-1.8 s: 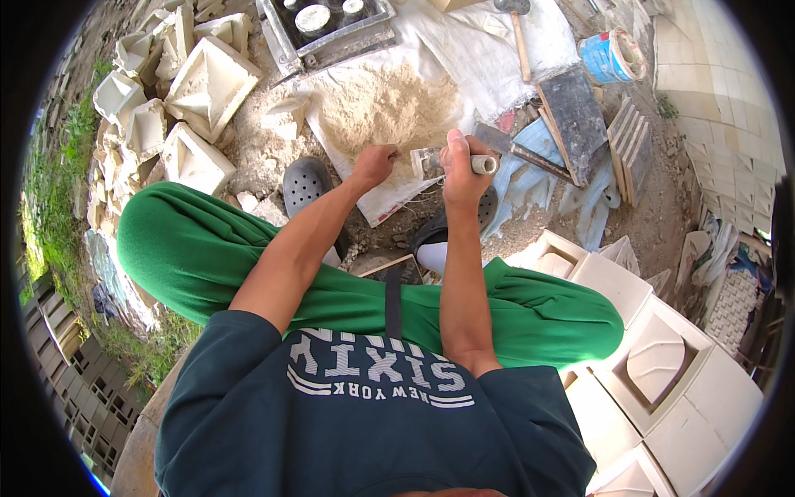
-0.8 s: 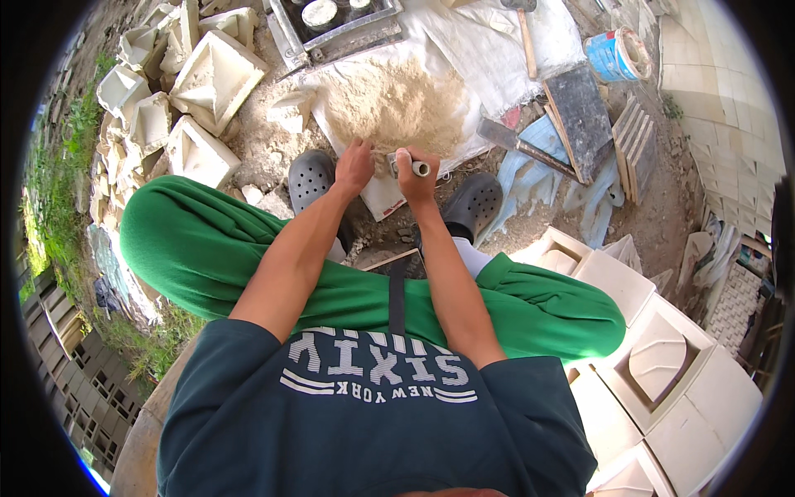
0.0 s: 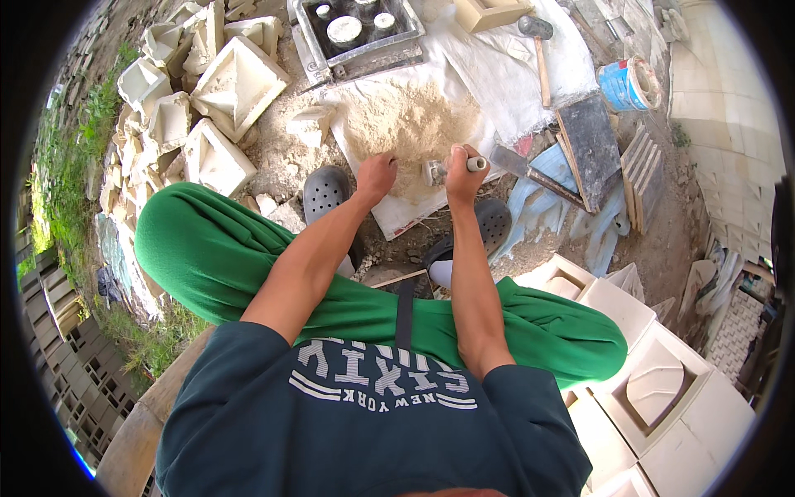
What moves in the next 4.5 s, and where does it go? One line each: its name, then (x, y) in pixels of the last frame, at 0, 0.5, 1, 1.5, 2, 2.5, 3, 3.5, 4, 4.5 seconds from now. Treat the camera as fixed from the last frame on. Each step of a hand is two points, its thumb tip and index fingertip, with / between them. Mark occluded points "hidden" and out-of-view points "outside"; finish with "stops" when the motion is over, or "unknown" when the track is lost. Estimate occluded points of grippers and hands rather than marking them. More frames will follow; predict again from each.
metal tamping hammer with pipe handle: (451, 168) (463, 144) (538, 156) (540, 184) (526, 180) (520, 179) (511, 163) (496, 150) stops
left hand: (396, 161)/(394, 158) (395, 169)/(394, 150) (443, 194)/(453, 178) (435, 165)/(447, 155) (413, 131)/(414, 124) (419, 127)/(414, 128) (428, 137)/(437, 134) (414, 142)/(421, 136) (416, 142)/(420, 136) (417, 151)/(421, 146)
right hand: (457, 148)/(458, 167) (472, 124)/(473, 144) (565, 137)/(558, 160) (570, 175)/(562, 194) (549, 163)/(542, 189) (544, 161)/(538, 186) (529, 145)/(526, 167) (513, 133)/(507, 148) (501, 131)/(497, 149) (503, 135)/(499, 152)

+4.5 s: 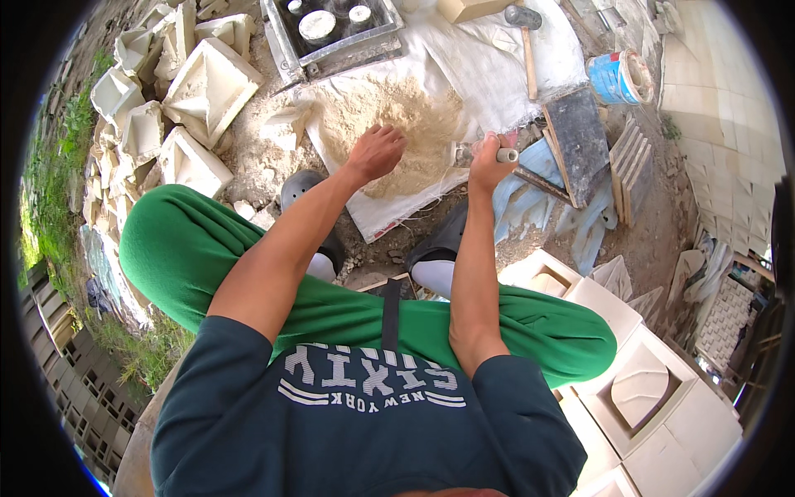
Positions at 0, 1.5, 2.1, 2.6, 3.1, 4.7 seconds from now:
metal tamping hammer with pipe handle: (478, 154) (447, 154) (458, 152) (460, 136) (483, 128) (461, 135)
left hand: (398, 150)/(401, 144) (405, 152)/(412, 120) (395, 132)/(376, 103) (449, 189)/(468, 176) (417, 165)/(428, 149) (385, 140)/(368, 102)
right hand: (487, 134)/(483, 152) (458, 133)/(458, 154) (473, 131)/(468, 153) (467, 110)/(479, 118) (496, 106)/(493, 120) (468, 111)/(468, 132)

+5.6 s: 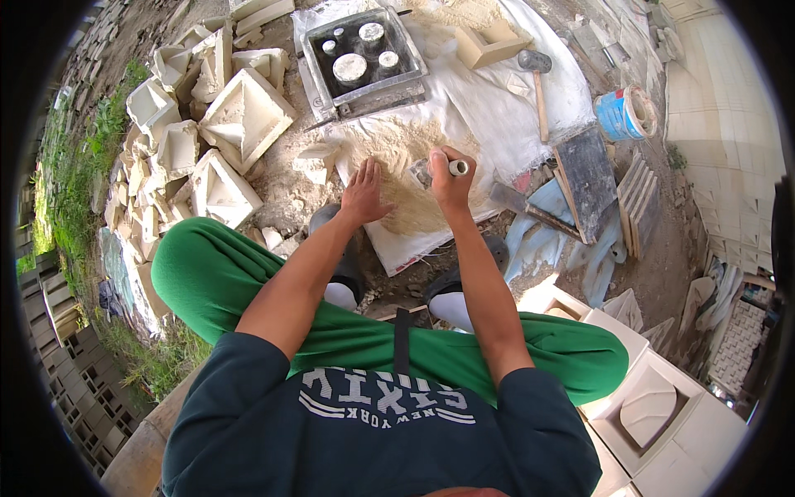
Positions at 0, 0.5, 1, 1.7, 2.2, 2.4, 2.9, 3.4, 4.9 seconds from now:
metal tamping hammer with pipe handle: (434, 170) (421, 156) (402, 168) (406, 174) (508, 207) (510, 219) (478, 203) (417, 191) (390, 179)
left hand: (394, 206)/(375, 162) (395, 197)/(372, 163) (370, 170)/(369, 162) (373, 182)/(372, 178) (376, 179)/(374, 180) (380, 183)/(379, 183) (397, 178)/(387, 183) (372, 186)/(368, 188) (352, 196)/(352, 191)
right hand: (435, 151)/(439, 172) (420, 135)/(427, 154) (403, 148)/(411, 164) (412, 151)/(416, 170) (535, 186)/(532, 202) (541, 197)/(537, 212) (495, 181)/(491, 200) (419, 165)/(425, 187) (387, 162)/(394, 182)

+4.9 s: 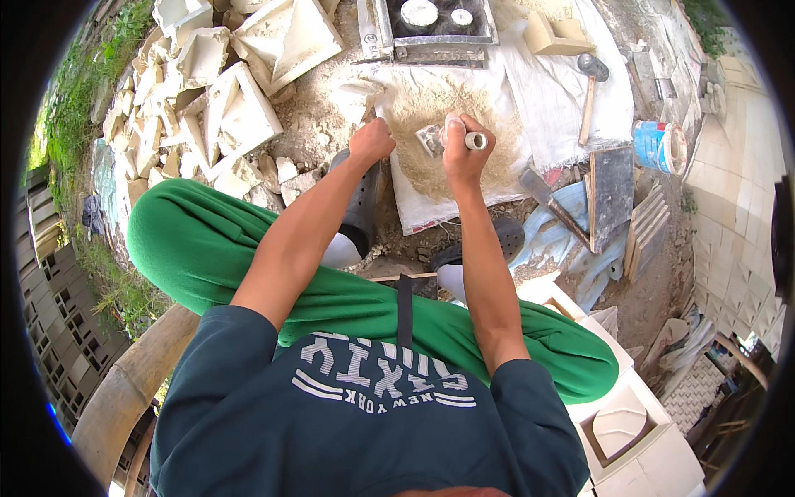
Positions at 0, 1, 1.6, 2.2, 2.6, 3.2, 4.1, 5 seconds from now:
metal tamping hammer with pipe handle: (445, 139) (438, 124) (433, 109) (430, 91) (451, 68) (445, 113) (466, 137) (474, 210)
white woven sack sheet: (419, 209) (421, 209) (420, 207) (423, 205) (418, 205) (422, 205) (431, 212) (436, 216)
left hand: (384, 145)/(384, 140) (390, 140)/(387, 138) (391, 140)/(388, 139) (398, 139)/(395, 141) (395, 142)/(389, 142) (396, 139)/(392, 140) (394, 140)/(389, 140) (410, 205)/(387, 171)
right hand: (448, 121)/(447, 143) (437, 104)/(445, 126) (438, 87)/(446, 110) (433, 73)/(442, 92) (455, 46)/(461, 68) (448, 97)/(456, 121) (463, 118)/(468, 140) (472, 186)/(472, 206)

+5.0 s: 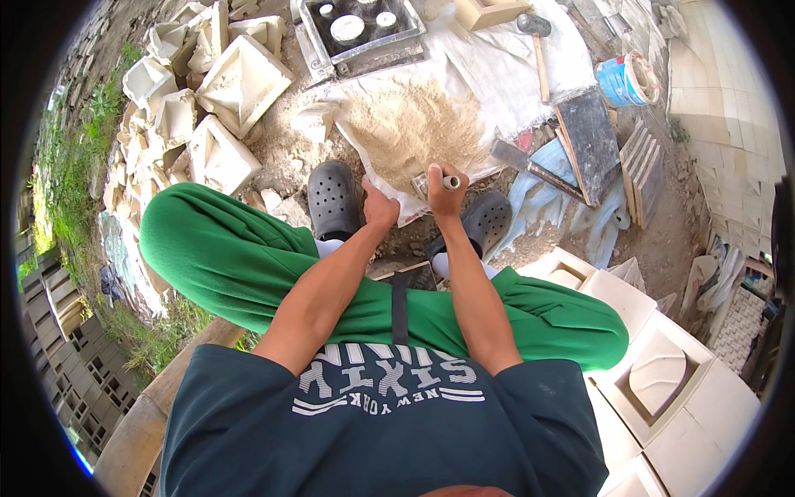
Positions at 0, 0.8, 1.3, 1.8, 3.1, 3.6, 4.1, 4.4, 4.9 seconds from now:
metal tamping hammer with pipe handle: (432, 184) (474, 128) (534, 172) (526, 159) (534, 186) stops
left hand: (390, 203)/(361, 177) (408, 181)/(380, 152) (420, 173)/(428, 142) (406, 166)/(407, 134) (393, 126)/(371, 105) (395, 139)/(388, 118) (384, 150)/(380, 131) (372, 145)/(376, 129) (382, 133)/(381, 128)
right hand: (434, 166)/(439, 184) (487, 100)/(487, 117) (532, 150)/(532, 161) (517, 143)/(527, 150) (422, 110)/(434, 95) (409, 121)/(407, 108) (389, 124)/(398, 108) (401, 114)/(407, 98) (424, 115)/(425, 102)

